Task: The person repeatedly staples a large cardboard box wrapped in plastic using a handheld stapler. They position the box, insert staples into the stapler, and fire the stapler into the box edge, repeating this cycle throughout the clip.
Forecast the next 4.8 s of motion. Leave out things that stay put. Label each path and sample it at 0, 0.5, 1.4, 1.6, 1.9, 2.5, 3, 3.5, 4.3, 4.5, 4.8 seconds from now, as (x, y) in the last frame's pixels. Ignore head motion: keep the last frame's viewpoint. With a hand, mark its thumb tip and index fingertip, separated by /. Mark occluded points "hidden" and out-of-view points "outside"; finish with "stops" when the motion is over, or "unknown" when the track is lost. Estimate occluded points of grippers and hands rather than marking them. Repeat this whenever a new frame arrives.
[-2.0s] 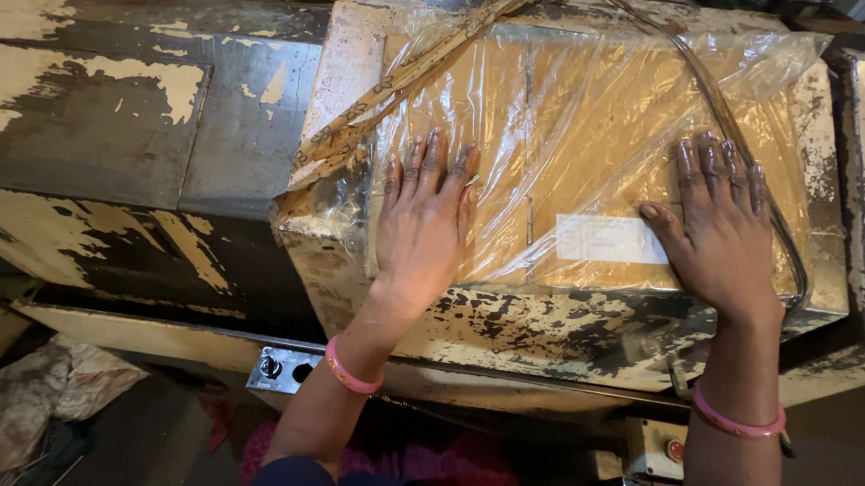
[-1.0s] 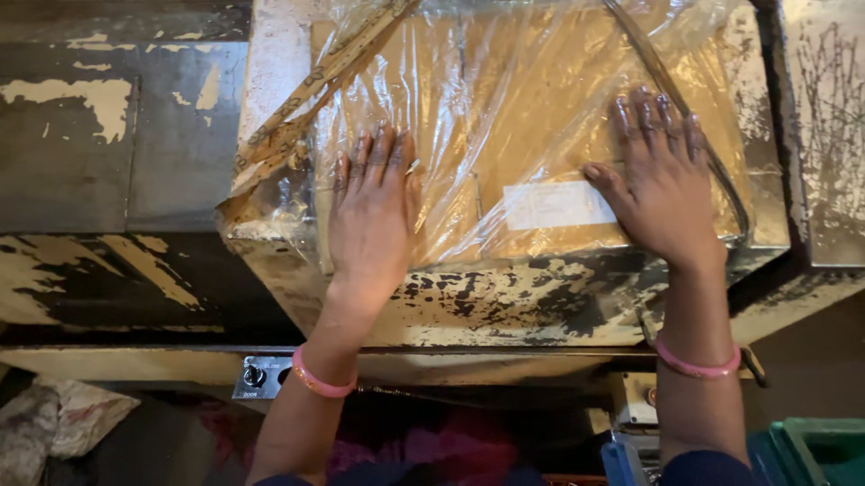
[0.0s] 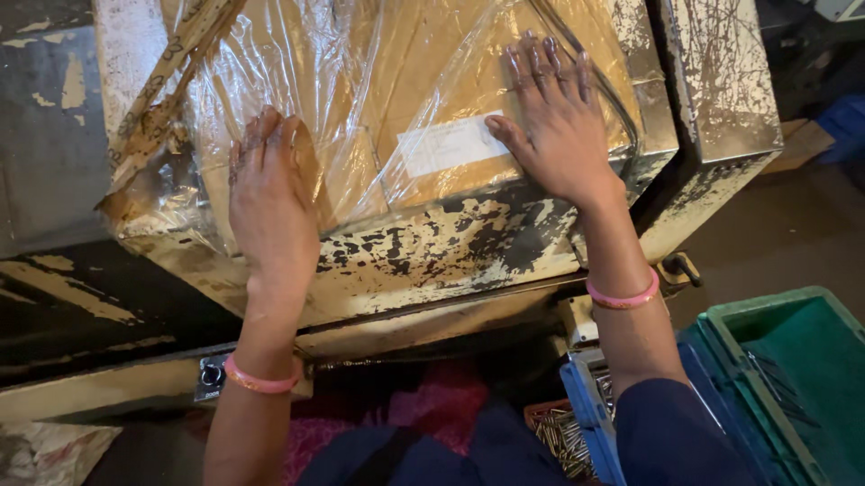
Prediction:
sliding machine door covered with plastic-wrapped cardboard: (395, 121) (395, 121) (392, 155) (349, 166) (175, 204) (20, 215) (23, 184) (34, 164) (71, 185) stops
slim metal pin: hidden hidden (735, 284) (744, 281) (627, 261) (407, 154) (393, 94) (395, 102) hidden hidden hidden
left hand: (285, 163)/(286, 120) (490, 242)/(499, 222) (652, 248)/(631, 254) (615, 246)/(597, 252) (458, 260)/(458, 275) (320, 305)/(330, 317) (327, 335)/(334, 337) (322, 340)/(328, 346) (228, 372)/(215, 376) (229, 389)/(225, 394) (242, 398)/(244, 399)
right hand: (491, 118)/(516, 46) (521, 245)/(539, 192) (765, 279)/(730, 271) (775, 272)/(739, 266) (644, 252)/(628, 251) (416, 147)/(407, 142) (379, 71)/(385, 60) (403, 70)/(388, 81) unknown

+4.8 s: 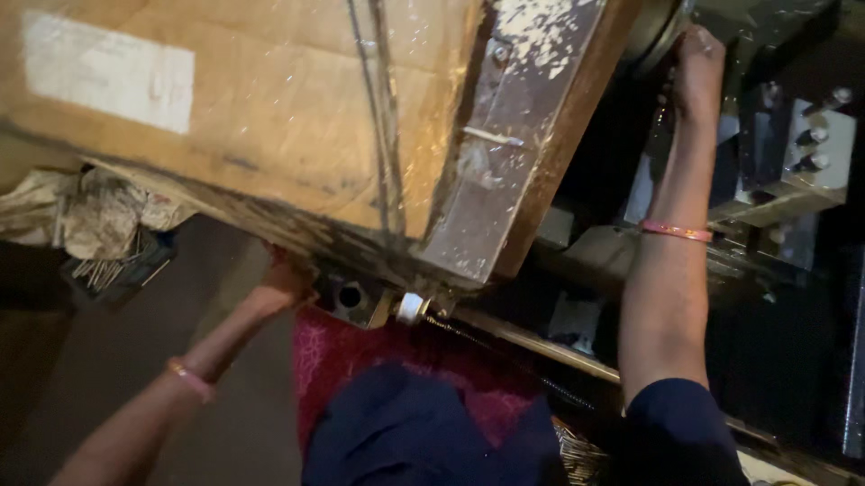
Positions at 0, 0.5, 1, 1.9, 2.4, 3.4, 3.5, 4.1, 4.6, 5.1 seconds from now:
sliding machine door covered with plastic-wrapped cardboard: (257, 115) (257, 115) (257, 115) (248, 112) (499, 278) (669, 346) (661, 323) outside stops
slim metal pin: hidden hidden hidden (696, 259) (720, 385) hidden hidden hidden hidden hidden
left hand: (321, 279)/(321, 278) (322, 273)/(320, 266) (326, 266)/(307, 265) (408, 271)/(390, 235) (488, 340)/(446, 276) outside outside (804, 348)/(856, 250) (783, 326)/(815, 219) (792, 323)/(825, 218)
right hand: (693, 10)/(670, 24) outside outside/(666, 22) (699, 238)/(695, 189) (698, 388)/(698, 372) outside outside outside outside outside

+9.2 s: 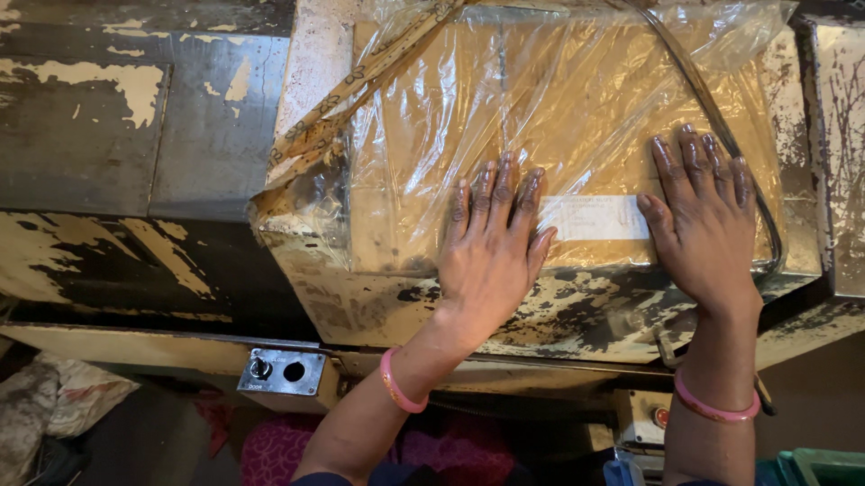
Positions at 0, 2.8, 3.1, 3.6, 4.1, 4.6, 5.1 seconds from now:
sliding machine door covered with plastic-wrapped cardboard: (537, 178) (537, 178) (502, 331) (403, 301) (219, 211) (212, 189) (219, 183)
slim metal pin: hidden hidden hidden hidden (476, 136) (476, 136) (499, 143)
slim metal pin: hidden outside outside outside (509, 277) (502, 155) (496, 160)
left hand: (550, 229)/(533, 173) (669, 383)/(649, 387) (708, 355)/(688, 374) (578, 323)/(582, 335) (369, 311)/(375, 333) (376, 345)/(378, 366) (366, 358)/(375, 372)
right hand: (644, 194)/(659, 139) outside outside (777, 479)/(763, 476) (540, 269)/(525, 263) (486, 123)/(485, 120) (524, 122)/(508, 116)

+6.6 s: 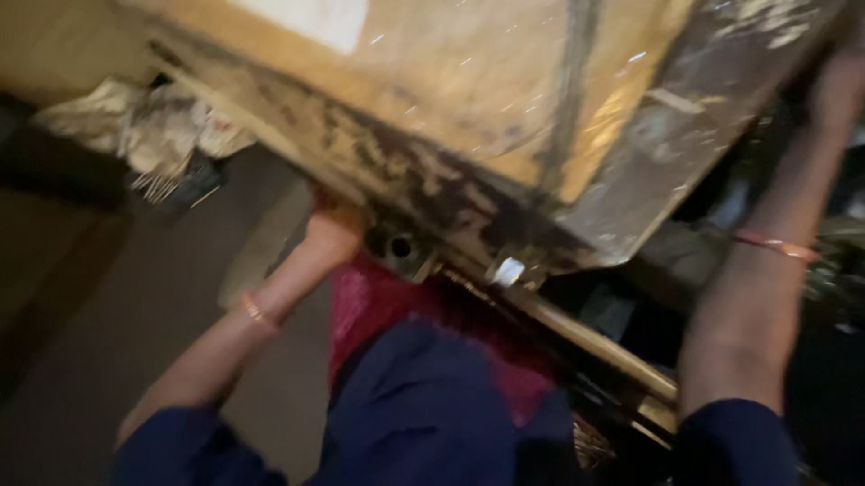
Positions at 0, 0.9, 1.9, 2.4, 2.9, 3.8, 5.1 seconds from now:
sliding machine door covered with plastic-wrapped cardboard: (432, 101) (432, 101) outside (415, 99) (661, 324) (698, 376) outside
slim metal pin: hidden hidden (775, 253) (787, 395) outside hidden hidden
left hand: (362, 219)/(361, 207) (369, 227)/(361, 215) (494, 252)/(464, 208) (547, 321)/(513, 248) outside/(740, 423) outside (592, 364)/(589, 375)

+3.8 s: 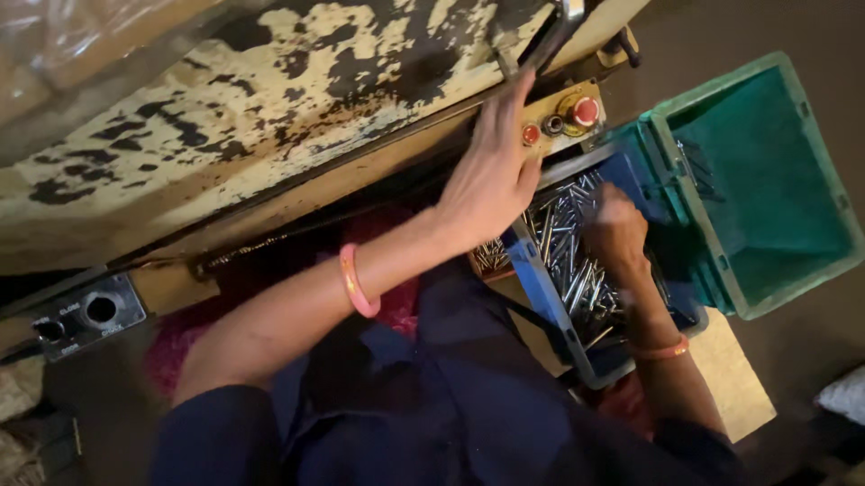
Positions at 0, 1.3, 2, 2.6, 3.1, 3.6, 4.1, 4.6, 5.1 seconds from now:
sliding machine door covered with plastic-wrapped cardboard: (257, 94) outside stops
slim metal pin: hidden (272, 183) outside outside outside outside outside stops
left hand: (532, 157)/(515, 70) (274, 174)/(294, 183) outside outside outside outside outside outside outside
right hand: (584, 205)/(597, 196) (566, 123)/(549, 102) outside outside outside outside outside outside outside

